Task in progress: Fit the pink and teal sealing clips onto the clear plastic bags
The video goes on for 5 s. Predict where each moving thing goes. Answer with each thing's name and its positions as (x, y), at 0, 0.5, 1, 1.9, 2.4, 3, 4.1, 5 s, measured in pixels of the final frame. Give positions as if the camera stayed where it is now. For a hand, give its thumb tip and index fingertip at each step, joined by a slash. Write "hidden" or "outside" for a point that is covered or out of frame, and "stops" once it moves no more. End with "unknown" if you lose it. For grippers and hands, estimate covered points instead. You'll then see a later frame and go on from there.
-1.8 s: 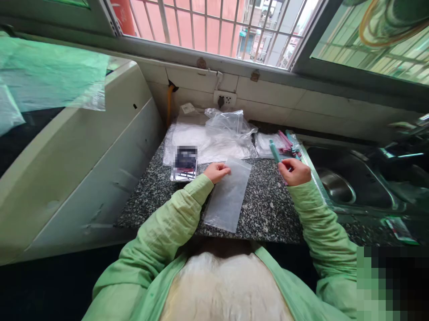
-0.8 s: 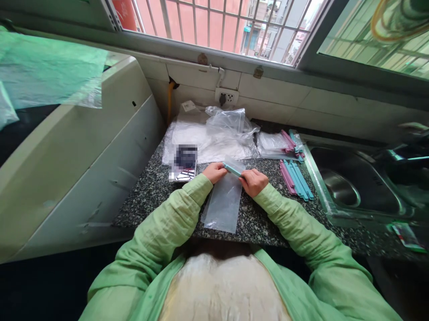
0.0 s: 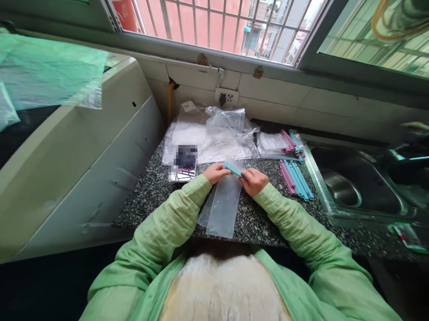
teal sealing clip: (235, 171) (237, 174) (239, 174) (240, 173) (242, 173) (253, 171) (265, 169) (271, 164)
left hand: (231, 171)/(231, 174) (231, 160)/(232, 173) (233, 160)/(234, 176) (232, 159)/(234, 176) (230, 160)/(233, 174) (230, 158)/(232, 170) (228, 155)/(231, 169) (223, 151)/(229, 166)
right hand: (240, 177)/(240, 174) (239, 179)/(240, 176) (243, 178)/(243, 175) (244, 179)/(243, 175) (247, 176)/(246, 172) (261, 171)/(261, 167) (277, 169)/(278, 166) (292, 164)/(287, 162)

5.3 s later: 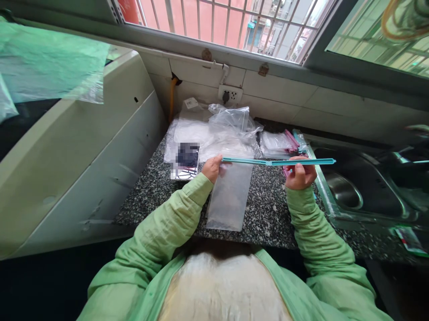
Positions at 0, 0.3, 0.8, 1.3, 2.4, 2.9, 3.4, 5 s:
teal sealing clip: (273, 163) (271, 161) (271, 160) (273, 161) (273, 168) (275, 166) (273, 167) (263, 170)
left hand: (224, 149)/(231, 161) (222, 149)/(230, 160) (223, 150)/(231, 162) (226, 152)/(231, 166) (229, 153)/(232, 167) (234, 162)/(231, 166) (237, 164)/(236, 168) (232, 161)/(230, 162)
right hand: (298, 163)/(292, 161) (296, 162)/(291, 160) (295, 162)/(289, 158) (287, 161)/(284, 158) (264, 170)/(266, 168) (269, 166)/(270, 166) (265, 167)/(266, 165) (263, 173)/(264, 168)

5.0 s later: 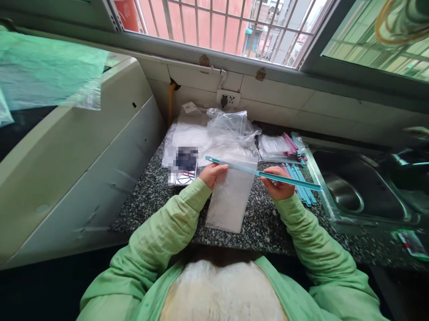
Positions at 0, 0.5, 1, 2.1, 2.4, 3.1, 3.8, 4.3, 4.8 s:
teal sealing clip: (261, 174) (260, 176) (254, 174) (241, 170) (238, 170) (236, 170) stops
clear plastic bag: (231, 193) (232, 196) (232, 197) (232, 201) (230, 202) (228, 203) (228, 203) (227, 203) (225, 205)
left hand: (230, 165)/(229, 166) (233, 167)/(230, 168) (234, 168)/(230, 172) (236, 172)/(231, 176) (237, 172)/(230, 177) (238, 170)/(227, 180) (234, 174)/(231, 176) (239, 171)/(231, 174) (235, 166)/(227, 172)
right hand: (262, 177)/(263, 172) (262, 179)/(263, 174) (264, 179)/(260, 173) (258, 181)/(254, 172) (256, 181)/(251, 173) (253, 181)/(247, 173) (251, 182)/(246, 174) (250, 182)/(244, 174) (248, 184)/(243, 176)

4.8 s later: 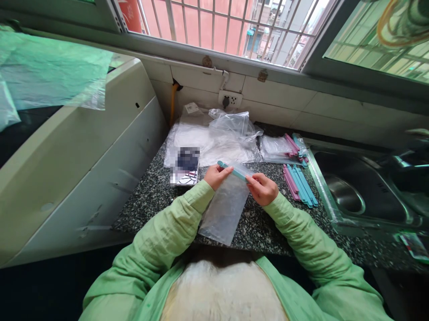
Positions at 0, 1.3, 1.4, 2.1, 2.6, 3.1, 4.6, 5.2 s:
teal sealing clip: (236, 173) (244, 188) (244, 188) (244, 188) (244, 187) (249, 183) (252, 178) (254, 175)
clear plastic bag: (226, 205) (224, 215) (224, 215) (225, 214) (225, 213) (229, 209) (235, 204) (238, 202)
left hand: (237, 167)/(229, 173) (245, 179)/(236, 181) (245, 178)/(236, 181) (245, 180)/(237, 182) (245, 179)/(237, 182) (246, 186)/(238, 187) (244, 184)/(236, 190) (243, 185)/(239, 191)
right hand: (249, 185)/(244, 177) (244, 192)/(248, 193) (244, 192)/(248, 193) (244, 190)/(248, 192) (243, 190)/(250, 192) (249, 186)/(254, 188) (254, 181)/(259, 185) (257, 178)/(261, 182)

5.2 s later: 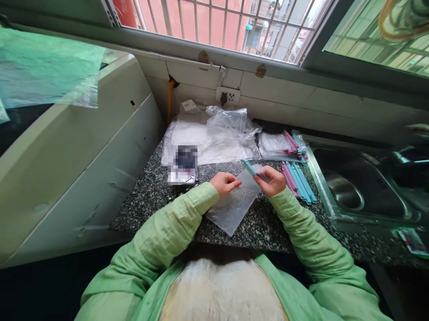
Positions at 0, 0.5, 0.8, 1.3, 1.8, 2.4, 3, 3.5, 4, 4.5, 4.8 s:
teal sealing clip: (253, 173) (252, 172) (256, 170) (260, 165) (260, 164) (271, 160) (269, 159) (264, 163) (264, 162) (260, 169) (256, 171)
clear plastic bag: (237, 200) (237, 200) (239, 195) (243, 190) (244, 189) (253, 183) (253, 183) (247, 188) (250, 190) (246, 196) (243, 200)
left hand: (242, 183)/(238, 189) (242, 183)/(238, 190) (243, 184)/(234, 190) (243, 184)/(235, 191) (243, 184)/(235, 191) (242, 184)/(228, 191) (246, 187)/(229, 193) (248, 191)/(229, 193) (248, 191)/(235, 200) (247, 193)/(231, 195) (243, 184)/(234, 191)
right hand: (255, 175)/(260, 180) (254, 175)/(258, 179) (257, 173)/(260, 177) (262, 169)/(264, 173) (262, 168)/(265, 172) (272, 163)/(274, 165) (271, 163)/(272, 166) (265, 168)/(269, 172) (267, 167)/(270, 170) (262, 173)/(262, 172) (259, 176)/(258, 174)

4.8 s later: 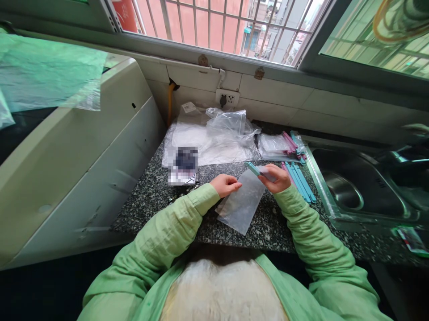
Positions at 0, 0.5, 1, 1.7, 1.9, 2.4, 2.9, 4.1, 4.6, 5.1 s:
teal sealing clip: (256, 171) (255, 170) (248, 178) (242, 181) (240, 180) (237, 170) (238, 170) (231, 163) (230, 160) (227, 158)
clear plastic bag: (243, 201) (243, 201) (237, 209) (232, 215) (228, 215) (231, 202) (236, 200) (237, 191) (236, 186) (235, 185)
left hand: (243, 185)/(234, 191) (245, 189)/(235, 194) (243, 184)/(236, 191) (244, 186)/(237, 187) (245, 184)/(238, 186) (238, 168)/(233, 172) (239, 170)/(232, 174) (231, 164)/(226, 167) (229, 162)/(225, 163) (226, 160)/(223, 162)
right hand: (259, 176)/(258, 174) (259, 175)/(258, 174) (252, 181)/(251, 180) (246, 186)/(248, 187) (244, 186)/(246, 184) (246, 180)/(247, 178) (249, 175)/(250, 179) (247, 179)/(251, 184) (247, 181)/(248, 185) (245, 183)/(249, 188)

